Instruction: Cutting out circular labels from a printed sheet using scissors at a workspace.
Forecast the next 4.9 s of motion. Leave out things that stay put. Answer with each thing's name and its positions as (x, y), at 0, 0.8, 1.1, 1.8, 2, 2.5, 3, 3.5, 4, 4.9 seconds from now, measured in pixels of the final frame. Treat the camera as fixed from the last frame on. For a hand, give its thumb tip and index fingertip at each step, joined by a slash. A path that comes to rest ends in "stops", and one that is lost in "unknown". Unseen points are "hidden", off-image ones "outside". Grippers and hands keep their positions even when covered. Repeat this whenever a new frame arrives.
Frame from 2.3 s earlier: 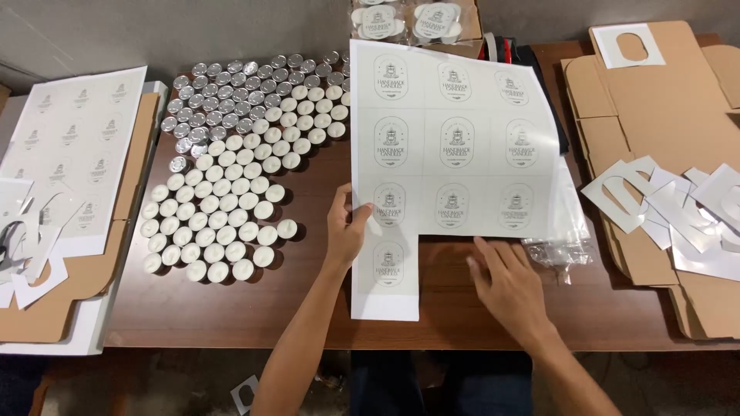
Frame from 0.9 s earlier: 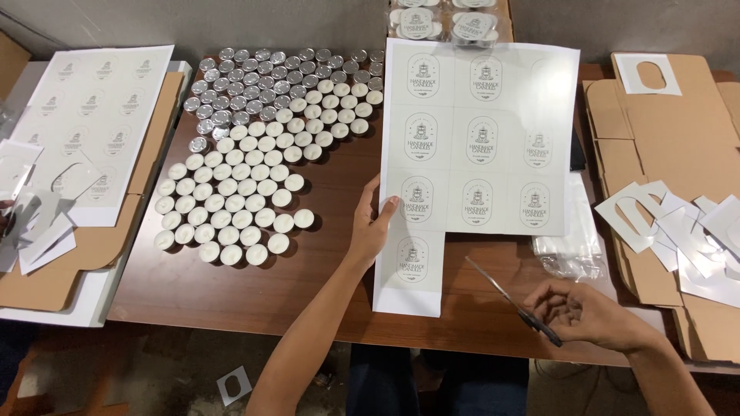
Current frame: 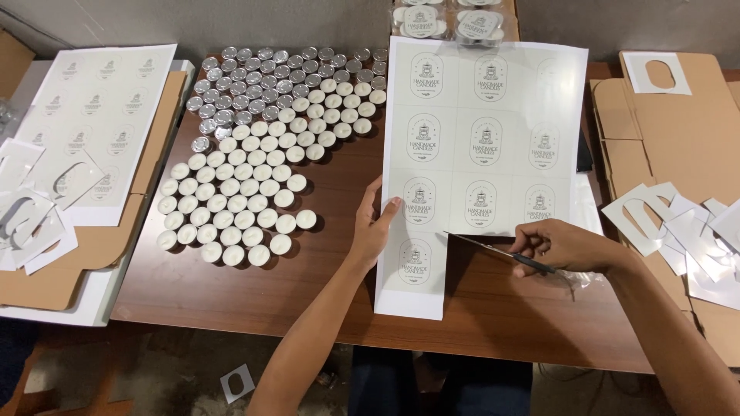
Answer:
black-handled scissors: (512, 257) (497, 238) (495, 238) (489, 239) (483, 238) (483, 240) (474, 239) (465, 238) (460, 238) (449, 237)
right hand: (512, 275)/(516, 265) (508, 253)/(508, 245) (504, 257)/(504, 244) (496, 260)/(492, 242) (492, 259)/(487, 240) (492, 266)/(489, 248) (487, 263)/(483, 245) (473, 258)/(469, 240) (468, 258)/(465, 241) (456, 256)/(456, 240)

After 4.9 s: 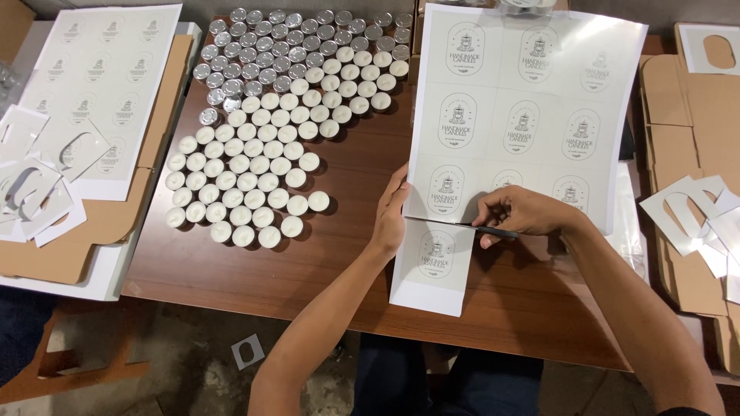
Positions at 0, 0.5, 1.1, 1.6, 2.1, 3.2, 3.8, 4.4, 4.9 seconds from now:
large printed label sheet: (521, 126) (522, 125) (532, 124) (532, 126) (531, 124) hidden (721, 181) stops
black-handled scissors: (472, 226) (466, 226) (524, 245) (507, 272) (513, 275) (513, 275) (516, 267) (544, 242) (517, 182)
small single-label paper piece: hidden hidden (432, 272) (432, 272) (432, 272) (430, 273) (437, 248) (447, 243) (450, 211)
left hand: (404, 184)/(415, 159) (406, 184)/(416, 160) (424, 190)/(428, 170) (432, 192)/(429, 171) (435, 191)/(433, 170) (422, 274)/(419, 221) (426, 251)/(423, 207) (438, 235)/(442, 194) (457, 215)/(447, 195)
right hand: (478, 247)/(479, 230) (473, 246)/(474, 229) (523, 269)/(525, 245) (533, 292)/(529, 272) (593, 184)/(640, 160) unknown

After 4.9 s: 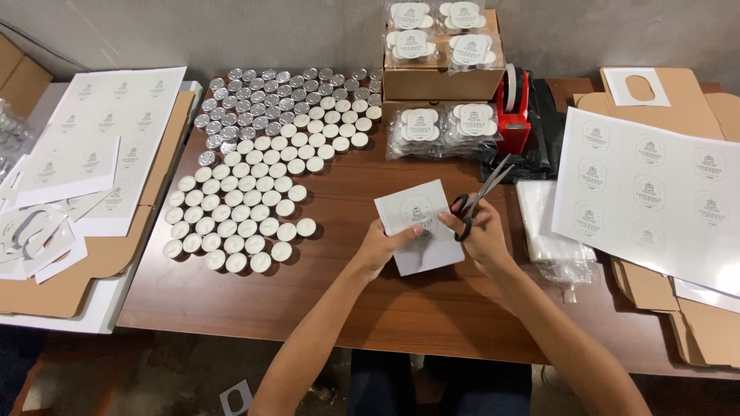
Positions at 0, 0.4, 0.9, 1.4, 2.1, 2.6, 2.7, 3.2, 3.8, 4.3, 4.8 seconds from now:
black-handled scissors: (476, 200) (475, 196) (442, 229) (441, 228) (440, 224) (443, 221) (443, 222) (449, 215) (440, 231) stops
small single-label paper piece: (420, 226) (417, 211) (381, 190) (394, 198) (400, 203) (406, 206) (406, 207) (414, 210) (406, 223) stops
left hand: (426, 229)/(418, 214) (419, 227)/(415, 211) (394, 201)/(386, 196) (402, 211)/(397, 207) (409, 215)/(403, 214) (418, 219)/(412, 217) (417, 220)/(412, 217) (419, 230)/(419, 225) (411, 213)/(409, 218) (411, 220)/(409, 213) (409, 217)/(406, 209)
right hand: (437, 217)/(454, 214) (436, 201)/(454, 206) (432, 247)/(448, 255) (425, 247)/(454, 256) (429, 245)/(447, 259) (431, 241)/(446, 258) (430, 241)/(447, 259) (433, 234)/(449, 256) (428, 253)/(450, 268) (424, 255)/(450, 264) (428, 256)/(447, 269)

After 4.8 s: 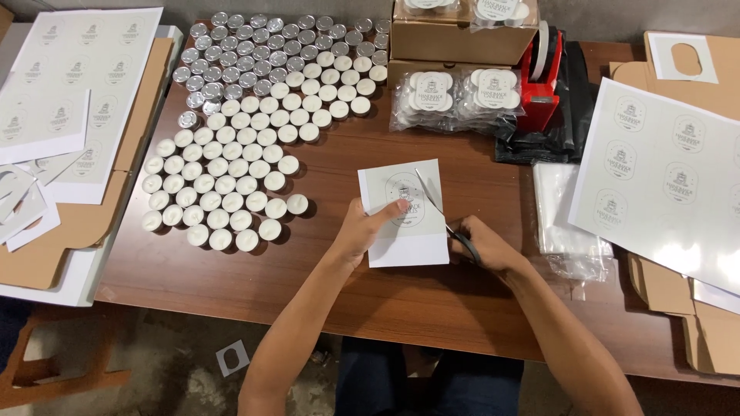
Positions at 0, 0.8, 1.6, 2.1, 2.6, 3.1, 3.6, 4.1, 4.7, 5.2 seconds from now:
left hand: (411, 203)/(409, 192) (412, 205)/(410, 195) (418, 207)/(415, 199) (421, 204)/(417, 200) (422, 206)/(419, 202) (423, 204)/(416, 212) (417, 206)/(414, 209) (415, 212)/(415, 210) (412, 218)/(414, 205) (413, 220)/(414, 210)
right hand: (430, 246)/(449, 260) (429, 239)/(444, 248) (442, 242)/(448, 239) (446, 245)/(449, 237) (444, 243)/(446, 241) (438, 242)/(448, 249) (425, 242)/(445, 254) (429, 243)/(445, 253) (435, 245)/(450, 255) (436, 243)/(452, 254)

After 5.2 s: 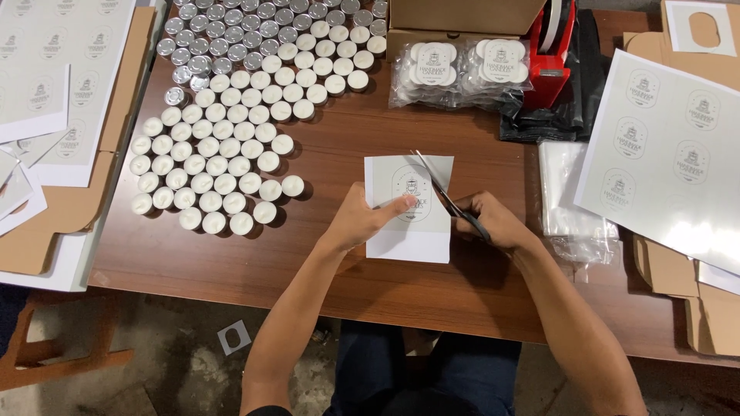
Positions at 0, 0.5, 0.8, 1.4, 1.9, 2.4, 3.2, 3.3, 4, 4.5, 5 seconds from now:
black-handled scissors: (449, 200) (452, 202) (452, 204) (452, 206) (454, 210) (455, 213) (455, 217) (455, 216) (456, 223) (456, 226) (456, 230)
small single-label paper piece: (408, 208) (406, 211) (406, 214) (404, 218) (400, 222) (398, 227) (397, 232) (397, 232) (394, 240) (392, 244) (390, 249)
left hand: (415, 202)/(415, 192) (408, 208)/(409, 197) (403, 212)/(405, 200) (413, 213)/(413, 200) (411, 219)/(410, 213) (414, 222)/(409, 222) (419, 224)/(410, 226) (419, 226)/(409, 228) (418, 239)/(397, 242) (415, 243)/(398, 245) (415, 250)/(388, 242)
right hand: (438, 225)/(455, 237) (444, 227)/(464, 237) (446, 230)/(466, 238) (447, 233)/(468, 239) (451, 237)/(474, 242) (453, 240)/(478, 243) (453, 244)/(478, 245) (453, 244)/(479, 246) (456, 250)/(478, 249) (456, 252)/(483, 247) (458, 256)/(486, 248)

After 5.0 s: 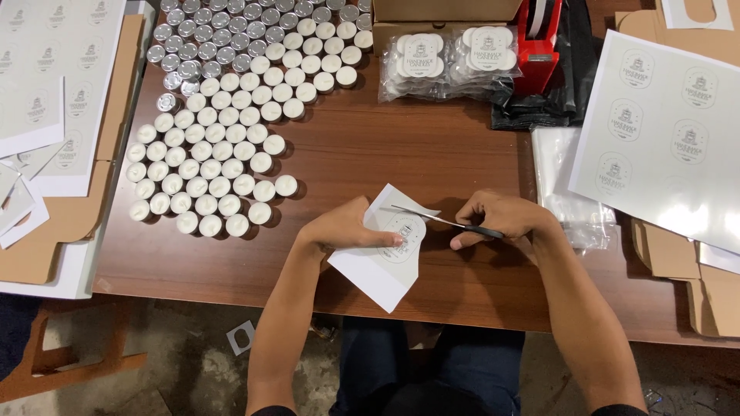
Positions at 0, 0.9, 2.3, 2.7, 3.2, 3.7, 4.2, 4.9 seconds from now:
black-handled scissors: (450, 223) (444, 181) (430, 190) stops
small single-label paper piece: (383, 245) (389, 148) (371, 165) stops
left hand: (407, 244)/(381, 238) (423, 247)/(397, 172) (400, 185)/(408, 185) (403, 192)/(405, 183) (411, 199)/(404, 183) (402, 198)/(402, 180) (402, 192)/(405, 185) (403, 192)/(404, 186)
right hand: (452, 249)/(480, 240) (420, 198)/(438, 219) (417, 213)/(437, 226) stops

